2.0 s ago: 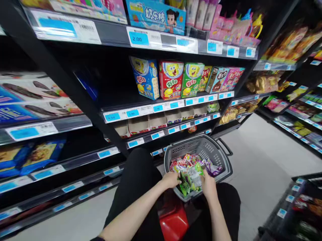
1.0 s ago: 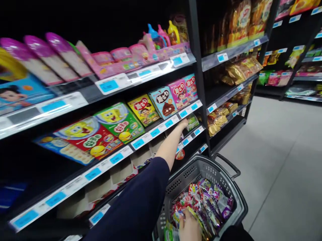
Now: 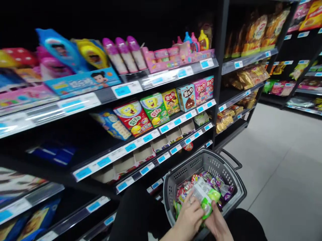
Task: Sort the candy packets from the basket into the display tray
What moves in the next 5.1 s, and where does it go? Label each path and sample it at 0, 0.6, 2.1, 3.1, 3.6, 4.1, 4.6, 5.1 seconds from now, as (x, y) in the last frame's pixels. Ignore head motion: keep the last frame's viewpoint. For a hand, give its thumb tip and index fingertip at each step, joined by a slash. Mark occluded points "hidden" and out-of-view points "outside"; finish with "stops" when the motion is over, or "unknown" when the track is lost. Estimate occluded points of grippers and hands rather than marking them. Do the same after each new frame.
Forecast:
green and white candy packet: (205, 195) (190, 209) (186, 201) (196, 199) (194, 206) (190, 204) (190, 203) (190, 207)
left hand: (202, 212)/(208, 215) (169, 223)/(172, 196) (170, 212)/(173, 205) (171, 212)/(175, 209) (177, 217)/(181, 202) (172, 218)/(177, 196) (174, 215)/(176, 204) (172, 210)/(172, 207)
right hand: (211, 198)/(201, 194) (187, 213)/(181, 209) (190, 216)/(191, 208) (197, 212)/(199, 209) (183, 214)/(188, 223) (191, 215)/(198, 193) (191, 213)/(193, 207) (190, 212)/(194, 211)

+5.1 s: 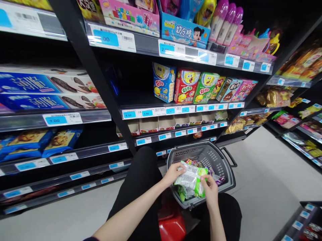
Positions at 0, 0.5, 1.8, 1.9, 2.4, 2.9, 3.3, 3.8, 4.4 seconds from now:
green and white candy packet: (192, 177) (197, 176) (195, 173) (194, 173) (196, 176) (198, 184) (199, 181) (195, 176) (197, 175)
left hand: (187, 171)/(186, 170) (185, 176)/(190, 173) (185, 173)/(183, 171) (184, 173)/(183, 170) (186, 177)/(187, 169) (191, 190)/(190, 190) (188, 180)/(189, 180) (186, 174)/(186, 170) (187, 174)/(185, 176)
right hand: (201, 178)/(202, 179) (208, 180)/(207, 179) (204, 180)/(204, 178) (205, 181)/(205, 178) (206, 179)/(210, 172) (210, 181)/(212, 176) (211, 183)/(211, 184) (206, 180)/(209, 175) (207, 181)/(208, 181)

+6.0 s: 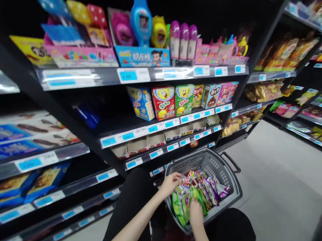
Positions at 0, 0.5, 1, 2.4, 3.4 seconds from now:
green and white candy packet: hidden (217, 116) hidden (190, 210) (185, 206)
left hand: (181, 179)/(184, 176) (217, 118)/(216, 114) unknown

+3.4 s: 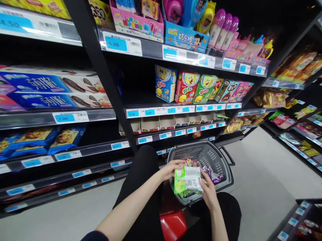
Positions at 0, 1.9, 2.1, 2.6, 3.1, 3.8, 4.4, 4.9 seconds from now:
green and white candy packet: (188, 180) (192, 170) (192, 169) (194, 172) (195, 173) (191, 175) (197, 173) (195, 174)
left hand: (184, 170)/(187, 161) (187, 170)/(186, 165) (192, 181)/(192, 166) (190, 175)/(192, 164) (190, 173)/(192, 166) (187, 168)/(187, 165) (188, 169)/(186, 173) (187, 167)/(183, 172)
right hand: (201, 180)/(201, 170) (202, 175)/(200, 180) (195, 175)/(193, 176) (201, 178)/(207, 167) (202, 178)/(203, 171) (200, 176)/(202, 176) (205, 176)/(205, 178) (203, 176)/(203, 181)

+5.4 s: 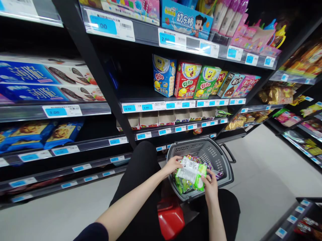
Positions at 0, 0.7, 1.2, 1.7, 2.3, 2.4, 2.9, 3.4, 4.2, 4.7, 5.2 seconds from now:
green and white candy packet: (192, 172) (192, 169) (193, 171) (195, 169) (193, 173) (192, 171) (194, 169) (196, 176) (192, 175) (196, 170) (192, 180)
left hand: (184, 167)/(183, 164) (184, 167)/(182, 159) (183, 166)/(184, 166) (184, 165)/(184, 167) (186, 168)/(181, 170) (185, 166)/(181, 169) (187, 166)/(184, 170) (185, 166)/(187, 168) (188, 171)/(188, 167) (187, 169)/(187, 167) (181, 185)/(184, 187)
right hand: (202, 175)/(206, 170) (202, 175)/(207, 168) (202, 177)/(204, 177) (205, 176)/(206, 174) (203, 175)/(202, 176) (201, 176)/(200, 176) (203, 174)/(202, 175) (212, 174)/(206, 174) (200, 176)/(199, 176) (204, 175)/(204, 175) (201, 179)/(205, 170)

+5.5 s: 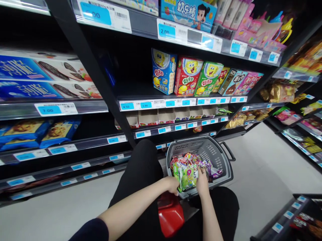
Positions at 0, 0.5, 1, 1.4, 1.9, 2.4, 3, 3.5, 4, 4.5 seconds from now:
green and white candy packet: (223, 111) (223, 111) (223, 111) (228, 109) (211, 171) (181, 167) (191, 168) (192, 169) (188, 193) (190, 165)
left hand: (177, 196)/(179, 192) (180, 173)/(184, 172) (224, 116)/(225, 116) (227, 112)/(230, 109) (211, 161)/(205, 159) (185, 165)/(187, 166) (189, 170)/(188, 155) (189, 169)/(189, 159) (192, 183)/(192, 179) (188, 165)/(186, 156)
right hand: (201, 179)/(196, 164) (195, 176)/(189, 168) (195, 165)/(189, 160) (196, 161)/(191, 158) unknown

